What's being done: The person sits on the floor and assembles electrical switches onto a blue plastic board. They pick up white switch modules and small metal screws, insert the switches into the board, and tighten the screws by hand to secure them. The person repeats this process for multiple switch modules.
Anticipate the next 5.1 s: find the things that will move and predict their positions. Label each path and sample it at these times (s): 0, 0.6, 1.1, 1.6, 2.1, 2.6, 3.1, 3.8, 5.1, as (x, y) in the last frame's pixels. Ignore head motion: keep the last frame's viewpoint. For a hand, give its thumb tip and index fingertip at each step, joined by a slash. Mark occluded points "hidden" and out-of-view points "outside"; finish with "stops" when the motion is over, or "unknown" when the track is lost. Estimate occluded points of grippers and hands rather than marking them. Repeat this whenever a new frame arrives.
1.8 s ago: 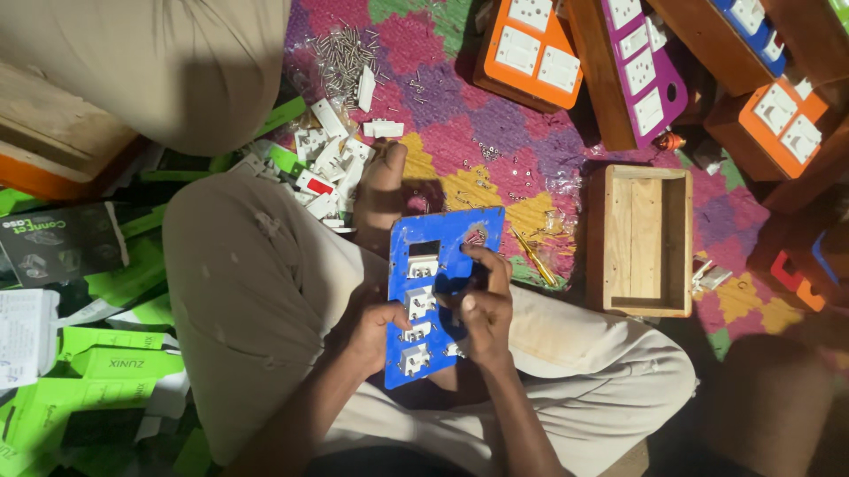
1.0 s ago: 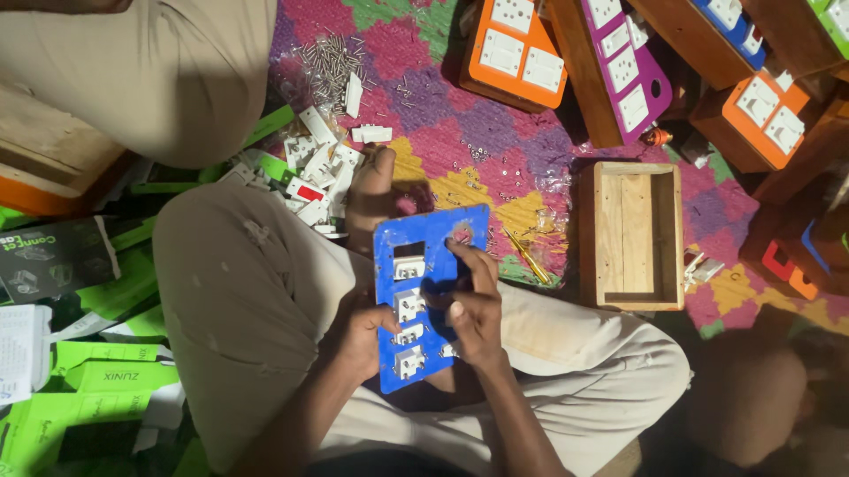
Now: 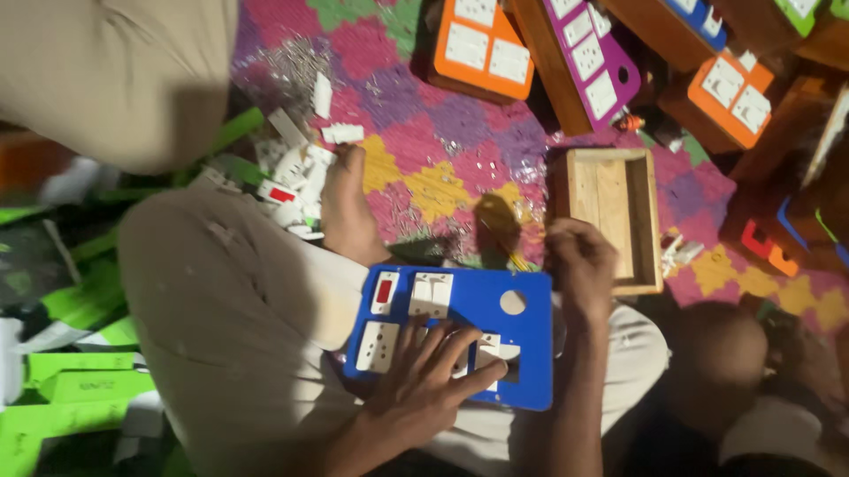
blue plastic switch board: (448, 337) (437, 340) (443, 338) (442, 334) (447, 295) (372, 314) (386, 331) (400, 320) (405, 322)
left hand: (461, 380)/(500, 362) (461, 394)/(480, 377) (461, 394)/(473, 386) (460, 397)/(472, 385) (455, 350)/(468, 328) (365, 327)/(366, 284) (384, 338)/(371, 291) (395, 323)/(398, 273) (403, 326)/(408, 272)
right hand: (558, 236)/(553, 230) (486, 406)/(484, 402) (485, 396)/(502, 390) (472, 394)/(485, 378) (537, 206)/(535, 198) (468, 194)/(466, 180) (465, 179)/(468, 180) (474, 183)/(474, 173) (420, 283)/(422, 273)

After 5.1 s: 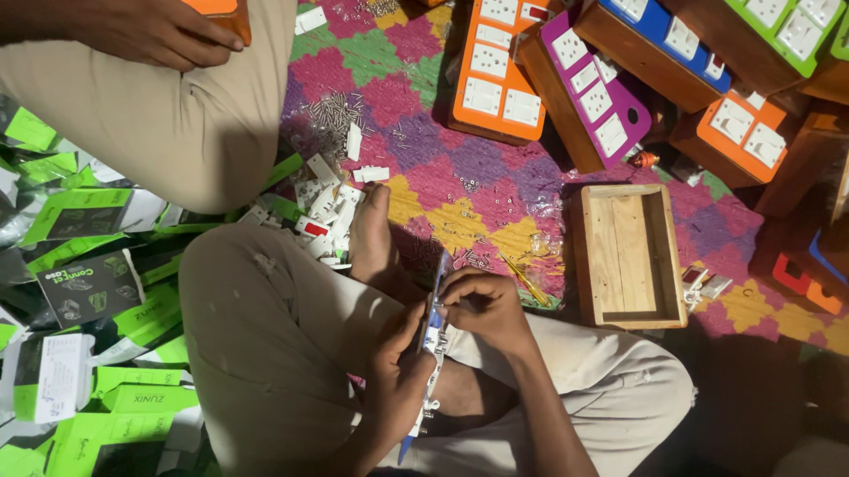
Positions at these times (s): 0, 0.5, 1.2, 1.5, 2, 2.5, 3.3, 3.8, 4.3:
right hand: (443, 314)/(444, 304) (444, 313)/(449, 307) (442, 310)/(447, 299) (443, 308)/(446, 301) (444, 313)/(447, 300) (454, 303)/(457, 309) (443, 311)/(450, 303) (448, 309)/(454, 306) (505, 215)/(509, 217)

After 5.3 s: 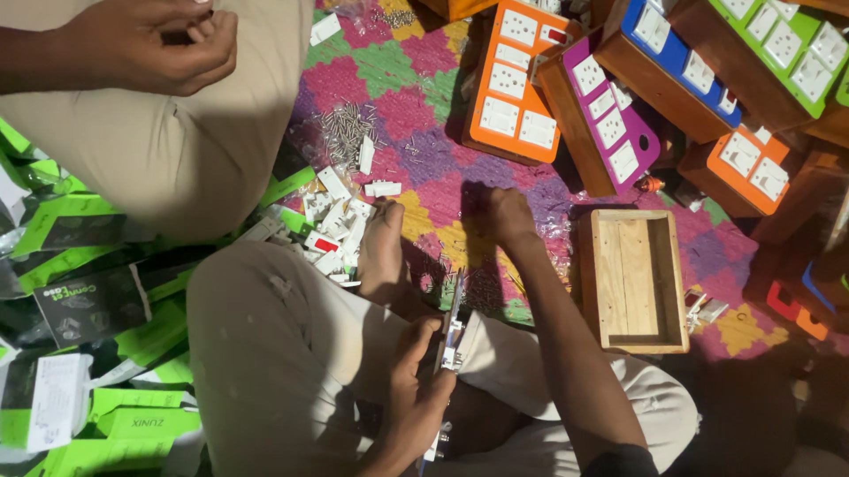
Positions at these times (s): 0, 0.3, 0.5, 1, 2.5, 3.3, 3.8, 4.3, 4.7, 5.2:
right hand: (474, 213)/(484, 207) (479, 213)/(482, 210) (474, 204)/(474, 200) (470, 208)/(474, 197) (459, 329)/(473, 312) (459, 332)/(463, 322) (467, 337)/(471, 325) stops

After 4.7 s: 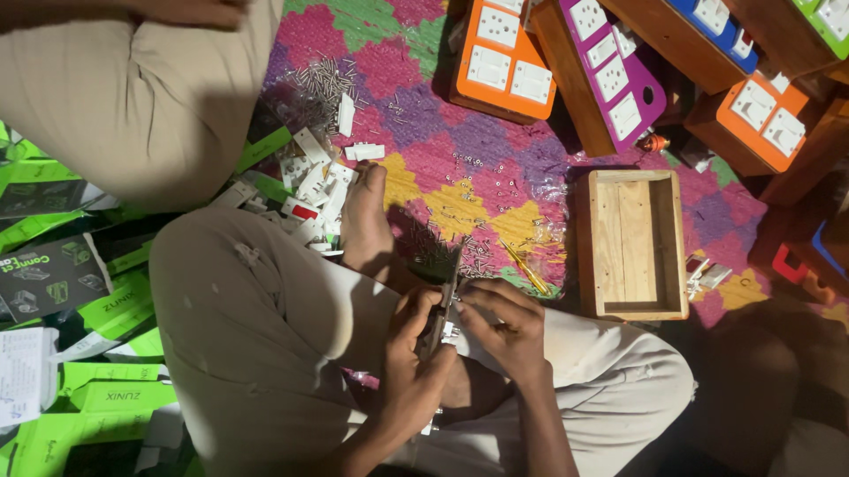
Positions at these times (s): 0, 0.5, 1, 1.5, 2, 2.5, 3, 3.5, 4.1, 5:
blue plastic switch board: (439, 344) (439, 344) (439, 346) (434, 341) (436, 342) (436, 343) (436, 345) (445, 346) (479, 356) (484, 356)
left hand: (445, 343)/(446, 300) (444, 345)/(445, 298) (445, 348)/(449, 298) (439, 339)/(445, 302) (443, 340)/(450, 306) (442, 339)/(448, 305) (442, 342)/(448, 302) (455, 352)/(451, 298) (533, 371)/(526, 330) (535, 375)/(530, 336)
right hand: (462, 307)/(466, 293) (463, 305)/(465, 293) (460, 293)/(463, 294) (452, 302)/(455, 290) (456, 299)/(461, 294) (455, 300)/(460, 293) (454, 297)/(460, 294) (512, 295)/(506, 296) (541, 332)/(527, 327) (540, 337)/(528, 333)

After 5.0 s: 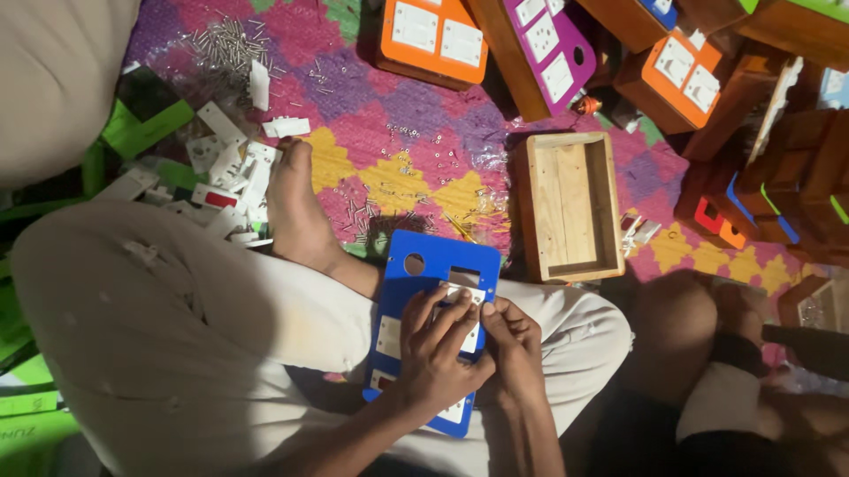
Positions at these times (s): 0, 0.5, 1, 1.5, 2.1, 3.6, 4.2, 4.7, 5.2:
left hand: (483, 344)/(475, 306) (489, 343)/(475, 312) (484, 341)/(474, 312) (489, 343)/(473, 317) (487, 340)/(469, 319) (488, 343)/(470, 318) (483, 340)/(466, 333) stops

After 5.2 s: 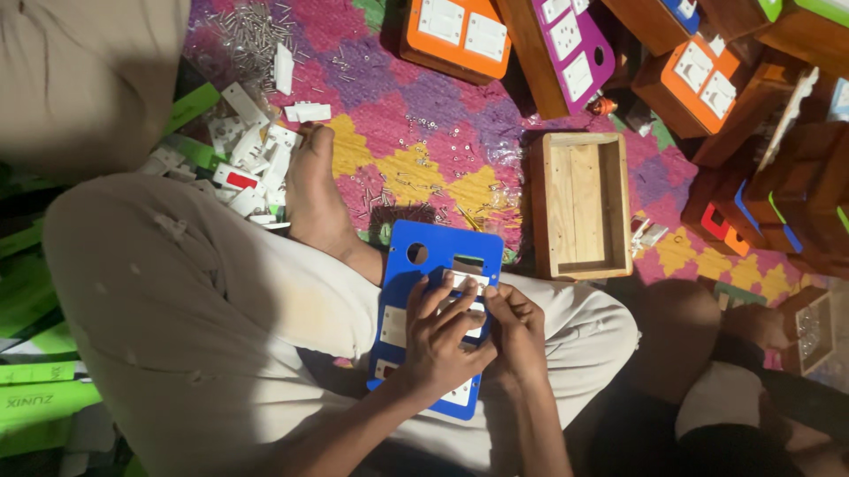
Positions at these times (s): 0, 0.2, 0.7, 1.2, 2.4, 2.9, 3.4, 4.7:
left hand: (492, 333)/(475, 321) (493, 332)/(474, 320) (493, 327)/(480, 306) (492, 325)/(477, 306) (496, 321)/(476, 279) (494, 319)/(476, 281) (498, 318)/(477, 279) (496, 324)/(472, 274)
right hand: (489, 290)/(477, 289) (490, 288)/(477, 289) (492, 283)/(481, 281) (515, 273)/(506, 271) (496, 294)/(504, 285) (500, 286)/(498, 277) (499, 289)/(500, 280) (518, 276)/(517, 268)

